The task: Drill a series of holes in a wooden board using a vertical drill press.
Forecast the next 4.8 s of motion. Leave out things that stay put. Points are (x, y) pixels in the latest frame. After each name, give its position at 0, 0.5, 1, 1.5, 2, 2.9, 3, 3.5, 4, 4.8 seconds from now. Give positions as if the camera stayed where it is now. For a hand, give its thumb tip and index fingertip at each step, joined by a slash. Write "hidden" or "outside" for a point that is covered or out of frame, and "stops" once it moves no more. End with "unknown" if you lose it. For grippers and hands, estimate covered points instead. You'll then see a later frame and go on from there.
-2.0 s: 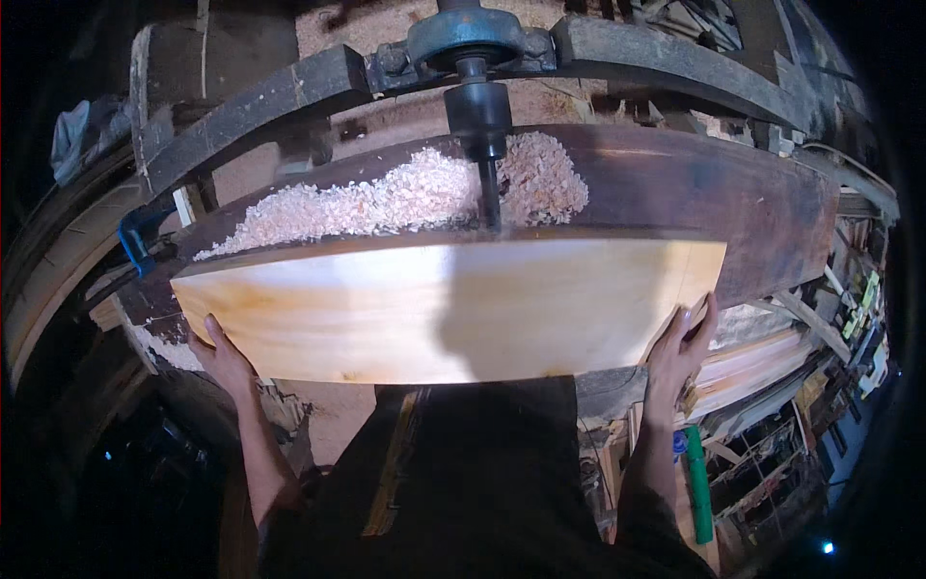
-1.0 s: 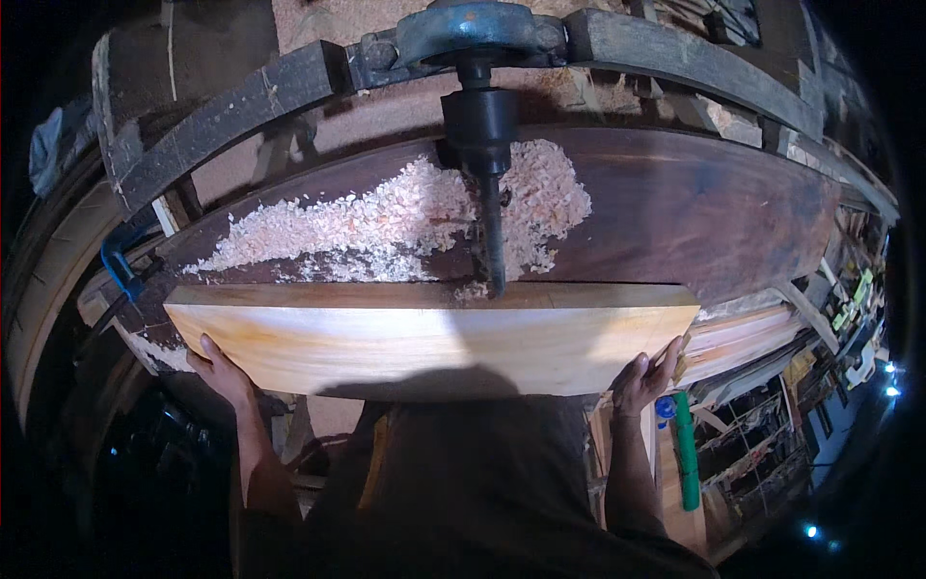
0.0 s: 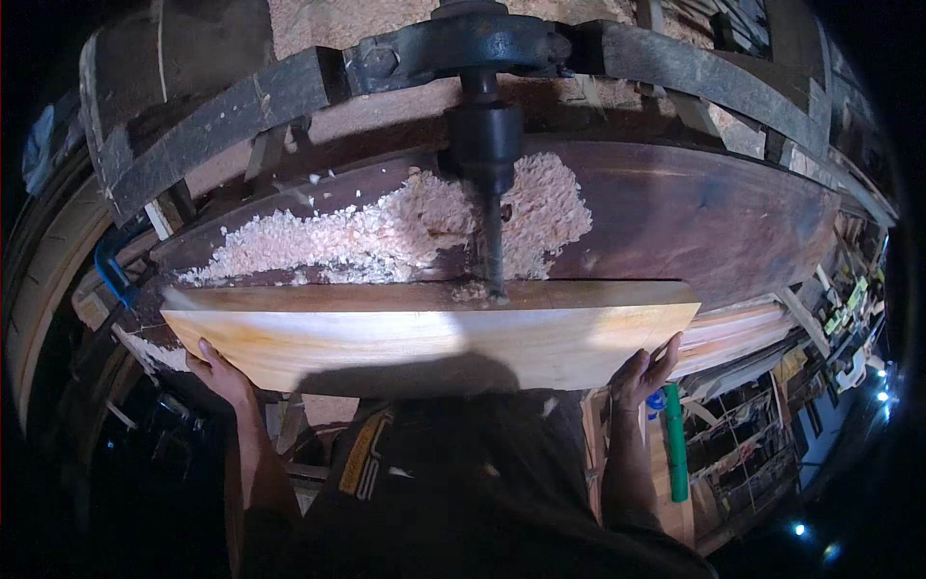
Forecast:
light wooden board: (433, 343) (436, 340) (438, 336) (443, 325) (438, 318) (429, 355) (429, 353) (427, 347) stops
right hand: (648, 353)/(677, 335) (649, 350)/(680, 331) (659, 346)/(688, 322) (675, 327)/(704, 299) (673, 324)/(704, 302) (626, 371)/(649, 359) (627, 369)/(651, 355) (636, 361)/(660, 347) (639, 360)/(660, 347) (647, 348)/(670, 338)

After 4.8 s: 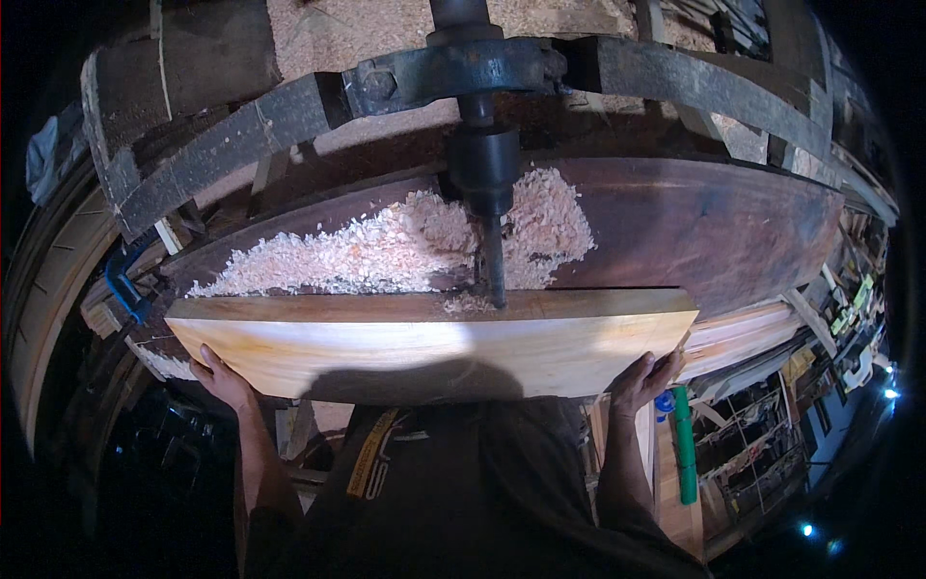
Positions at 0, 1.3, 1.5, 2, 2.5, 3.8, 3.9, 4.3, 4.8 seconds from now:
light wooden board: (434, 352) (457, 327) (444, 329) (451, 322) (431, 363) (431, 357) (432, 356) (435, 351) (435, 345)
right hand: (650, 355)/(674, 344) (680, 319)/(693, 305) (674, 331)/(690, 318) (687, 303)/(698, 292) (631, 375)/(648, 366) (645, 360)/(661, 349) (647, 358)/(662, 348) (653, 352)/(670, 339) (666, 344)/(681, 327)

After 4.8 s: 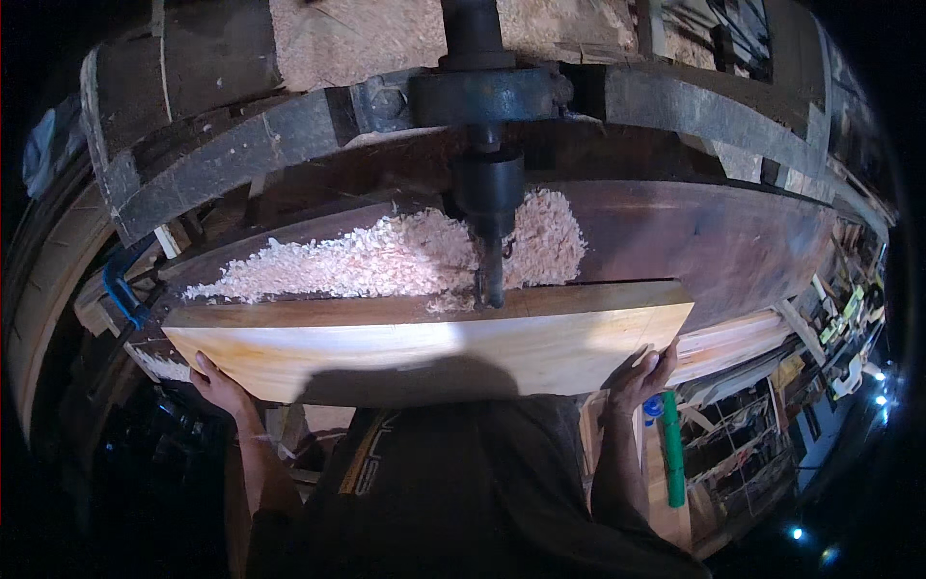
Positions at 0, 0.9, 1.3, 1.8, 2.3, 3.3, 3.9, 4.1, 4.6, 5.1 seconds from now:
light wooden board: (431, 353) (432, 341) (433, 335) (422, 371) (419, 364) (422, 361) (433, 357) (439, 356) (434, 357) (425, 354)
left hand: (200, 356)/(202, 355) (198, 351)/(198, 350) (196, 347)/(197, 344) (193, 345)/(193, 337) (191, 347)/(190, 343) (195, 354)/(201, 355) (210, 371)/(217, 370) (219, 377)/(226, 376) (219, 379)/(222, 377) (203, 359)/(205, 361)
right hand: (655, 355)/(670, 337) (669, 332)/(676, 319) (669, 323)/(679, 310) (615, 387)/(627, 374) (620, 374)/(635, 360) (630, 365)/(646, 351) (647, 347)/(658, 334) (653, 338)/(661, 325) (651, 337)/(660, 328) (648, 345)/(654, 336)

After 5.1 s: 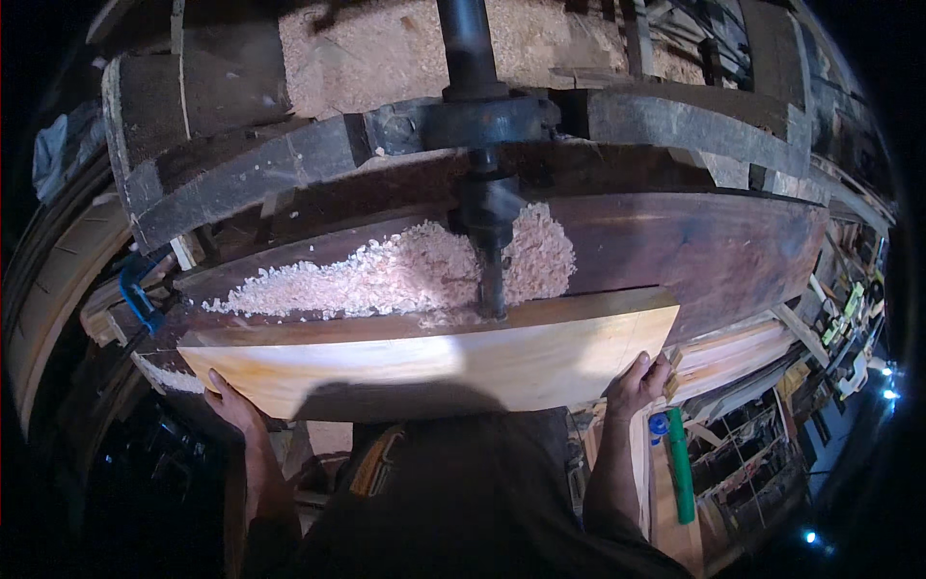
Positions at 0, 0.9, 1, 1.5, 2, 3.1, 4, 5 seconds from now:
light wooden board: (431, 369) (432, 359) (434, 358) (432, 349) (429, 351) (430, 383) (440, 354) (439, 367)
left hand: (213, 372)/(213, 376) (207, 367)/(209, 369) (206, 366)/(208, 367) (204, 362)/(206, 363) (204, 358)/(208, 360) (210, 373)/(213, 372) (207, 370)/(216, 371) (192, 352)/(191, 352)
right hand: (646, 356)/(652, 347) (655, 344)/(654, 338) (655, 342)/(655, 337) (659, 334)/(658, 328) (649, 347)/(650, 335) (638, 376)/(637, 368) (659, 330)/(668, 315) (654, 349)/(656, 337)

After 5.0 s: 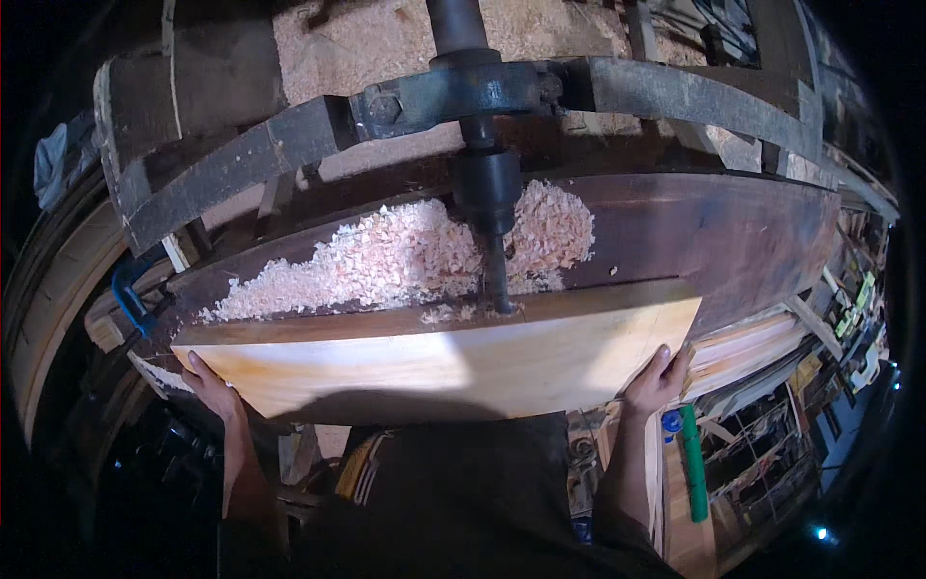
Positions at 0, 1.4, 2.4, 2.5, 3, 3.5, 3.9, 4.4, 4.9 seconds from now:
light wooden board: (441, 368) (444, 377) (449, 377) (451, 372) (452, 381) (466, 349) (455, 380) (467, 350) (462, 373)
left hand: (190, 355)/(190, 355) (193, 354)/(172, 344) (197, 356)/(178, 347) (197, 355)/(177, 346) (199, 357)/(181, 347) (200, 358)/(183, 351) unknown
right hand: (671, 343)/(672, 331) (666, 363)/(668, 353) (674, 361)/(666, 359) (681, 351)/(672, 352) (676, 357)/(671, 356) (708, 304)/(696, 310) (680, 365)/(667, 365) (713, 304)/(699, 310) (696, 349)/(681, 353)

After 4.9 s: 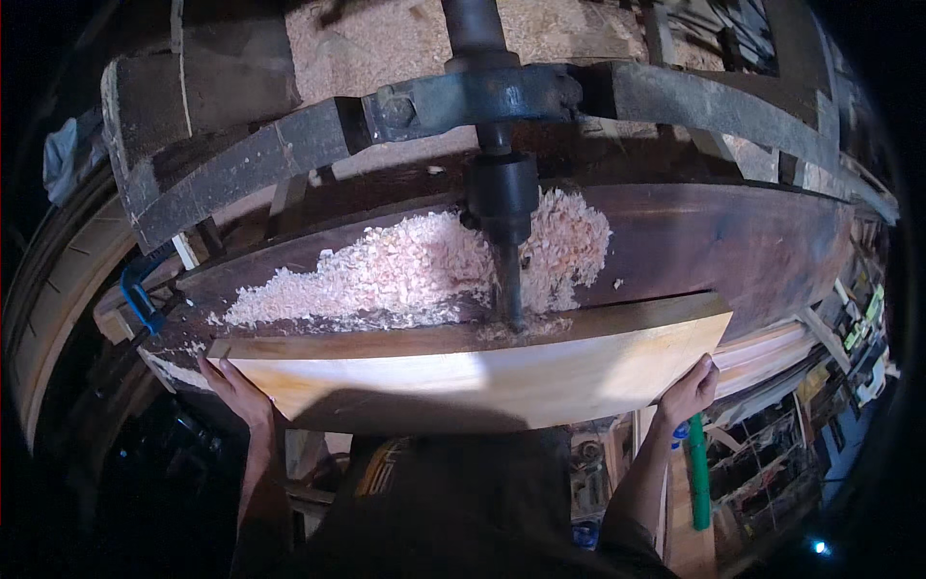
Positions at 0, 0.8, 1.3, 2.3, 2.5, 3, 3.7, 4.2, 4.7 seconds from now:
light wooden board: (472, 379) (480, 376) (473, 390) (488, 357) (478, 386) (489, 369) (506, 375) (486, 359) (492, 351)
left hand: (220, 361)/(199, 353) (229, 369)/(206, 361) (230, 371)/(208, 360) (231, 365)/(210, 358) (235, 366)/(213, 356) (238, 368)/(215, 359) (274, 408)/(252, 404) (241, 377)/(220, 369) (216, 344)/(199, 336)
right hand: (707, 361)/(692, 364) (719, 344)/(706, 345) (711, 360)/(699, 360) (738, 318)/(724, 322) (715, 360)/(702, 361) (739, 329)/(723, 335) (749, 295)/(736, 308) (747, 300)/(733, 312) (739, 326)/(721, 324)

